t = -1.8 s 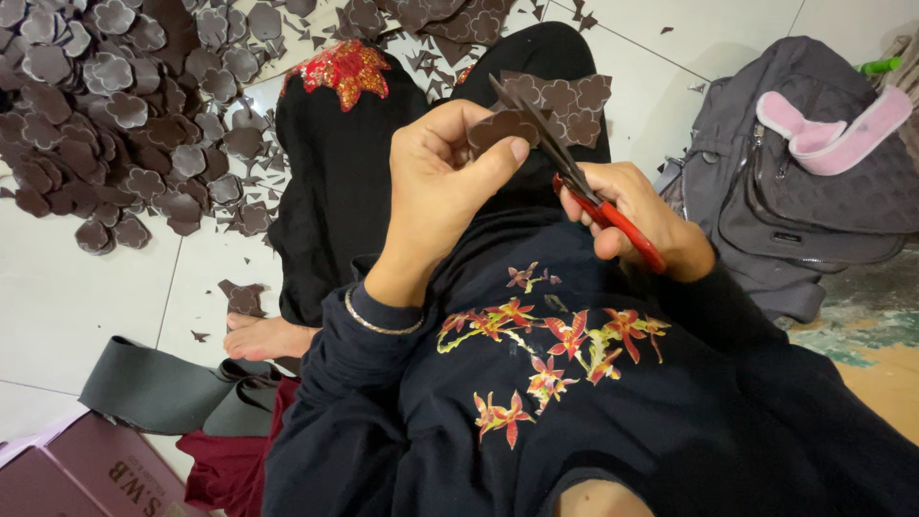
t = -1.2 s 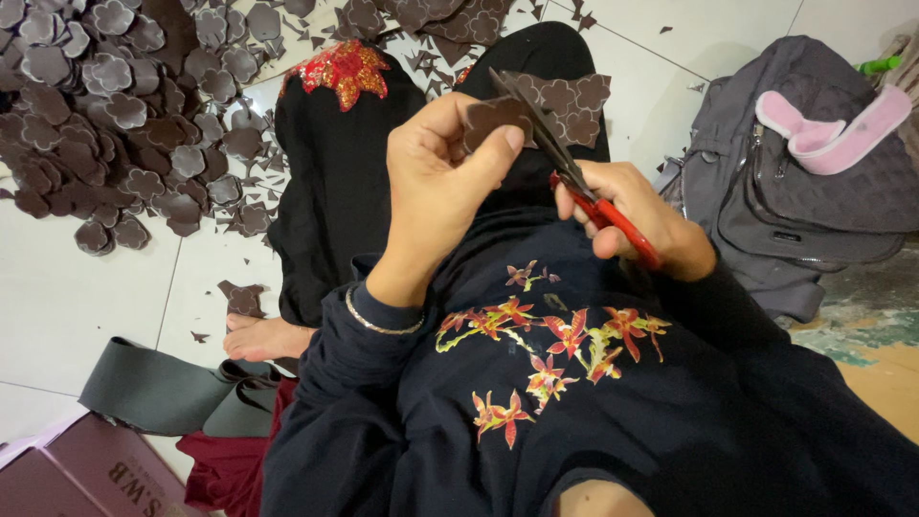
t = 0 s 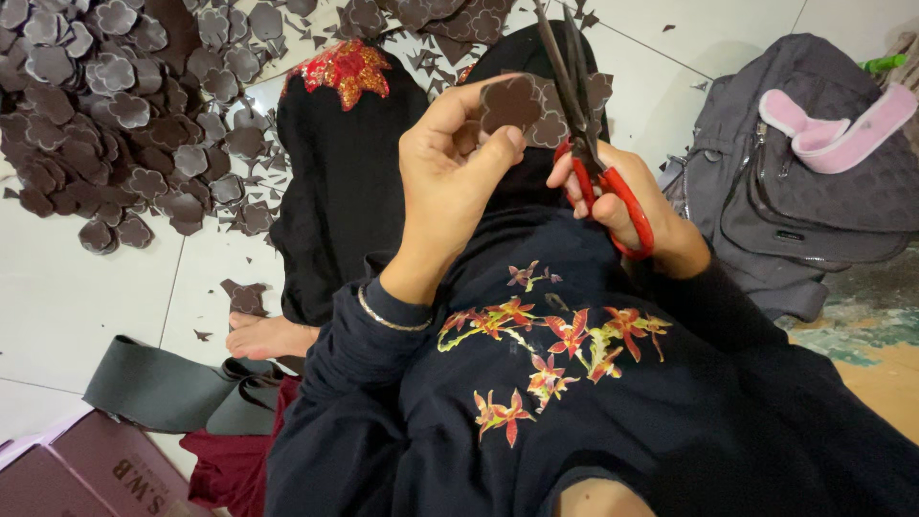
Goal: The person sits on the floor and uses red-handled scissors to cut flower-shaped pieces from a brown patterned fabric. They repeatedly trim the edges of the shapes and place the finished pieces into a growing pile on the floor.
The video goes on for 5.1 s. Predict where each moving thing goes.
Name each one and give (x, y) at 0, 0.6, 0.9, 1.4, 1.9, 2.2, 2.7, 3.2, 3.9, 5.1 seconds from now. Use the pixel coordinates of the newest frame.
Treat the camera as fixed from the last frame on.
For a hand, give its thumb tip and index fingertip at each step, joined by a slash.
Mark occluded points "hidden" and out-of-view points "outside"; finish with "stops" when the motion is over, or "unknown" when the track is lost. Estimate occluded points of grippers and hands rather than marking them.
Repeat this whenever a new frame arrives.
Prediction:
red-handled scissors: (587, 152) (584, 159) (582, 165) (582, 169) (584, 164) (593, 142) (602, 121) (590, 121) (554, 151) (544, 155)
small brown fabric flower piece: (511, 106) (520, 124) (521, 127) (518, 133) (519, 135) (291, 37) hidden hidden hidden hidden
brown flower-patterned fabric sheet: (566, 109) (566, 109) (566, 109) (566, 109) (566, 109) (566, 109) (566, 109) (476, 46) (446, 4) (430, 40)
left hand: (515, 130)/(512, 88) (501, 123)/(506, 97) (505, 123)/(512, 97) (505, 126)/(512, 100) (502, 128)/(509, 102) (291, 58)/(265, 27) (506, 95)/(478, 27) (490, 76)/(483, 48) (475, 63)/(461, 18) (479, 60)/(455, 27)
right hand: (612, 211)/(559, 182) (614, 227)/(560, 189) (614, 226)/(562, 198) (625, 226)/(561, 208) (614, 215)/(582, 210) (619, 194)/(582, 189) (609, 164)/(584, 168) (574, 156)/(568, 154) (540, 178)/(553, 184) (526, 177)/(536, 181)

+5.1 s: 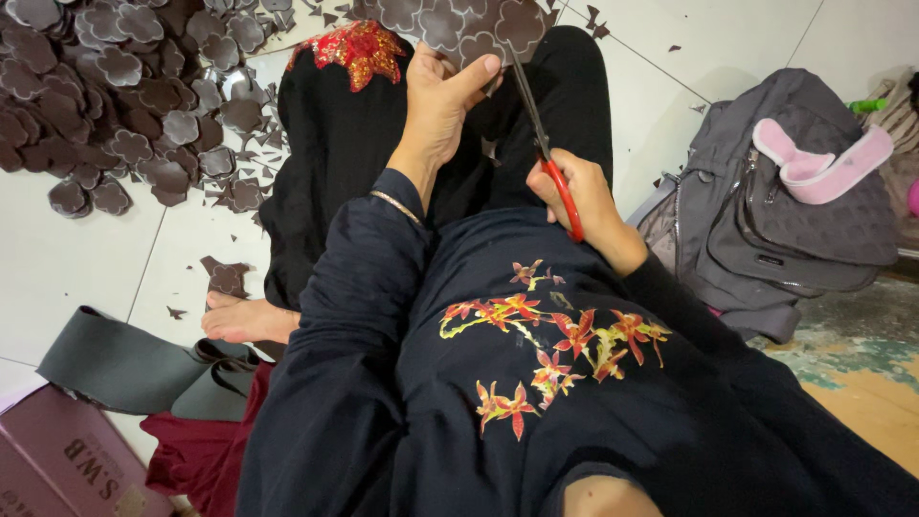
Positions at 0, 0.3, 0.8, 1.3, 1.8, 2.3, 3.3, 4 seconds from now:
red-handled scissors: (547, 158) (554, 158) (602, 195) (607, 198) (610, 198) (607, 197) (599, 186) (605, 187)
brown flower-patterned fabric sheet: (462, 23) (483, 35) (520, 74) (525, 84) (529, 84) (538, 84) (530, 73) (539, 75)
left hand: (494, 56)/(473, 20) (512, 79)/(491, 36) (550, 136)/(510, 78) (562, 151)/(526, 108) (561, 153)/(527, 93) (554, 157)/(519, 89) (552, 141)/(513, 65) (553, 143)/(513, 67)
right hand: (528, 177)/(536, 183) (533, 184)/(534, 173) (624, 264)/(552, 205) (635, 275)/(565, 216) (642, 269)/(586, 224) (646, 267)/(600, 233) (639, 252)/(581, 232) (641, 248)/(583, 231)

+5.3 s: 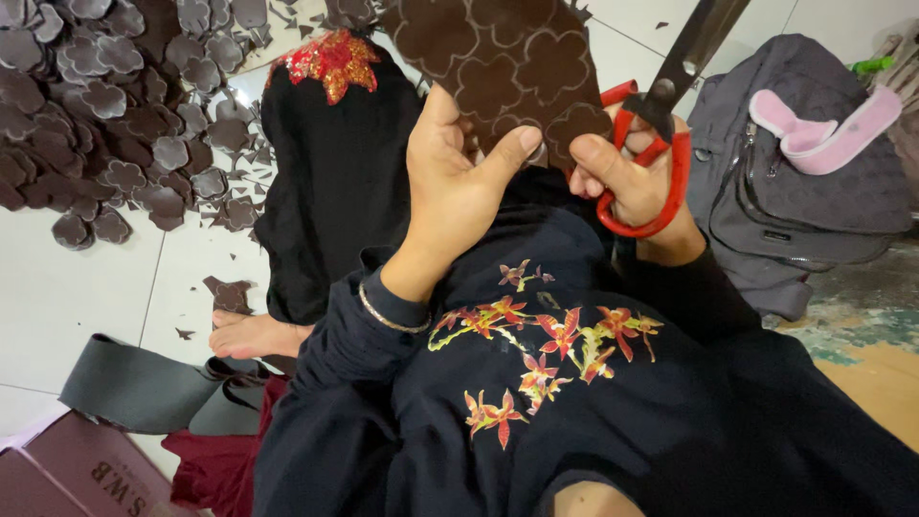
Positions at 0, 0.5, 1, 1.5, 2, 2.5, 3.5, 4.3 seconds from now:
red-handled scissors: (658, 112) (668, 111) (642, 102) (610, 175) (601, 191) (604, 162) (611, 198) (607, 200)
brown flower-patterned fabric sheet: (503, 69) (498, 48) (493, 59) (417, 40) (439, 53) (429, 59) (445, 61) (447, 70)
left hand: (532, 134)/(506, 77) (529, 126)/(504, 71) (515, 120)/(505, 74) (476, 109)/(443, 72) (507, 126)/(471, 89) (484, 116)/(474, 96) (496, 129)/(471, 87) (513, 132)/(494, 100)
right hand: (584, 138)/(587, 152) (584, 137)/(590, 150) (595, 134)/(587, 126) (618, 226)/(582, 199) (589, 239)/(583, 208) (594, 199)/(577, 187) (613, 253)/(598, 222) (601, 248)/(597, 231)

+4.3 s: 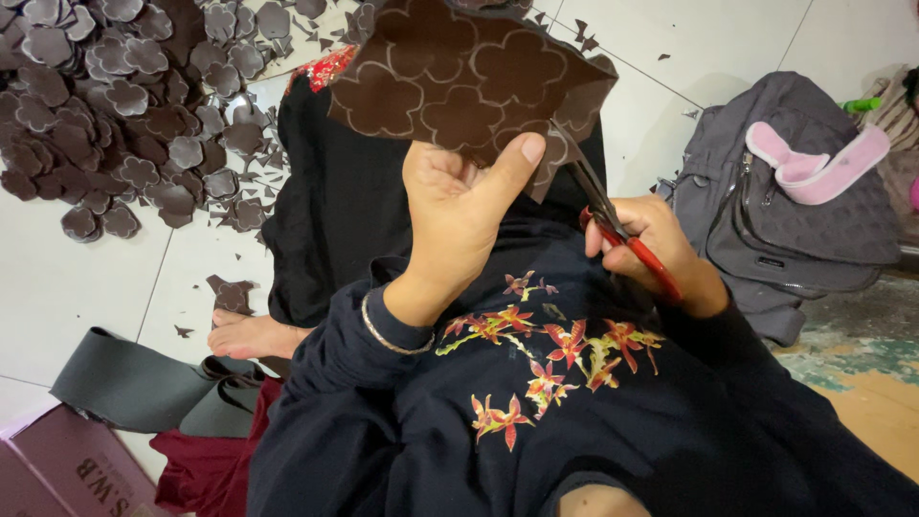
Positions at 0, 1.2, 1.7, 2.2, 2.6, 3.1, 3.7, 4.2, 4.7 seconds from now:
brown flower-patterned fabric sheet: (470, 86) (470, 83) (468, 74) (488, 72) (559, 87) (556, 84) (567, 96) (582, 97) (579, 96)
left hand: (529, 147)/(512, 117) (531, 139)/(517, 115) (524, 133)/(504, 102) (521, 151)/(512, 111) (554, 172)/(535, 104) (558, 182)/(547, 119) (560, 185)/(554, 118) (560, 190)/(552, 105) (561, 182)/(552, 101)
right hand: (605, 265)/(600, 249) (609, 253)/(590, 263) (603, 243)/(581, 251) (599, 262)/(568, 203) (613, 267)/(588, 221) (611, 263)/(582, 222) (626, 268)/(590, 232) (642, 278)/(576, 235) (645, 281)/(571, 232)

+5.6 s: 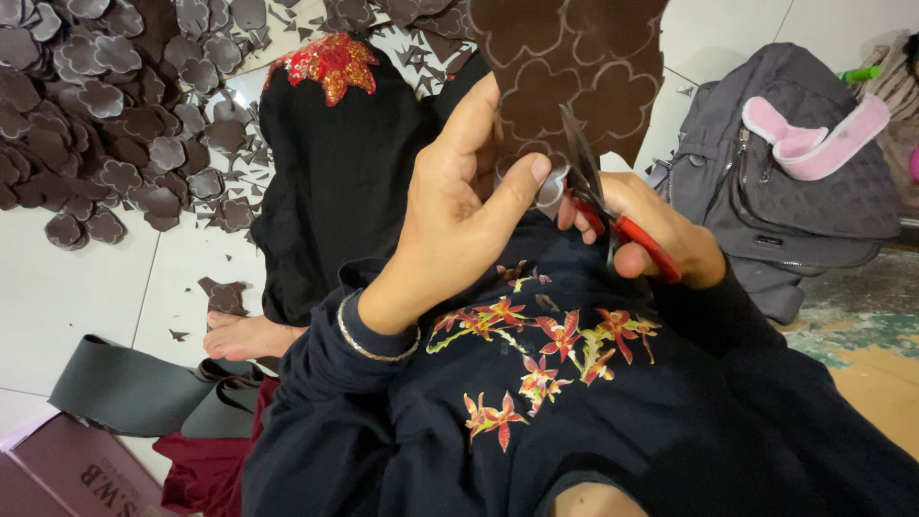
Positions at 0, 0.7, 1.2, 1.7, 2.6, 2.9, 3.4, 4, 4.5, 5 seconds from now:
red-handled scissors: (600, 201) (608, 212) (600, 198) (590, 198) (613, 213) (618, 215) (604, 223) (609, 219) (608, 226) (590, 174)
brown flower-patterned fabric sheet: (572, 79) (595, 90) (621, 78) (599, 66) (640, 91) (643, 99) (637, 106) (645, 119) (644, 133) (657, 69)
left hand: (539, 164)/(525, 78) (539, 182)/(511, 44) (544, 154)/(508, 75) (538, 150)/(524, 96) (544, 190)/(569, 93) (547, 199)/(572, 110) (544, 208)/(580, 108) (540, 220)/(577, 131) (538, 220)/(594, 131) (544, 144)/(532, 15)
right hand: (647, 265)/(570, 221) (643, 278)/(603, 239) (629, 255)/(571, 217) (625, 256)/(562, 219) (652, 262)/(580, 208) (645, 261)/(592, 217) (641, 279)/(579, 235) (615, 234)/(589, 224) (635, 266)/(596, 244) (615, 234)/(575, 213)

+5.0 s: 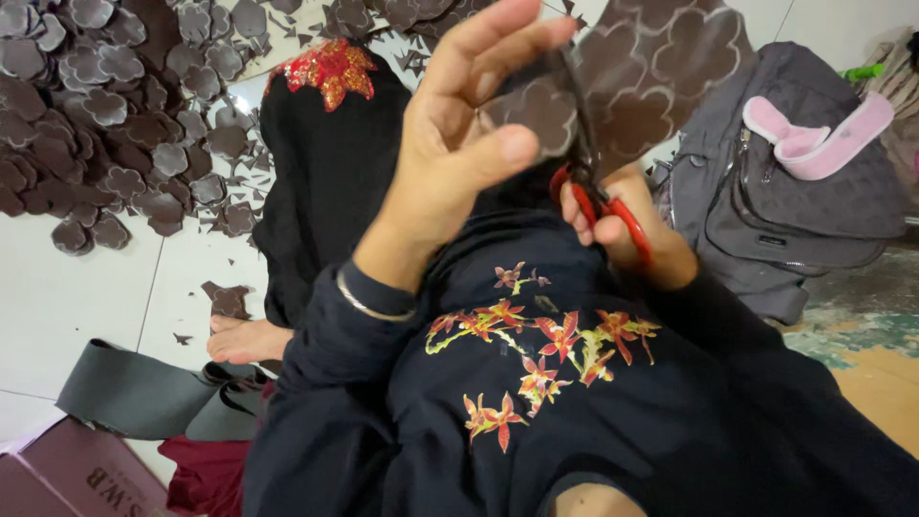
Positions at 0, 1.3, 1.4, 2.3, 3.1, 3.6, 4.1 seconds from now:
red-handled scissors: (590, 175) (582, 199) (582, 199) (583, 195) (623, 128) (603, 144) (572, 171)
brown flower-patterned fabric sheet: (653, 72) (643, 111) (641, 108) (610, 96) (477, 86) stops
small brown fabric flower piece: (531, 118) (498, 139) (496, 139) (511, 146) (542, 163) (517, 122) (519, 117)
left hand: (542, 147)/(529, 20) (538, 155)/(506, 22) (538, 154)/(505, 18) (544, 165)/(515, 21) (542, 180)/(534, 71) (525, 131)/(524, 110) (528, 130)/(501, 69)
right hand: (616, 235)/(576, 214) (611, 253)/(578, 235) (609, 253)/(581, 238) (627, 238)/(584, 241) (580, 165)/(574, 158) (571, 184)/(557, 157) (582, 235)/(533, 174)

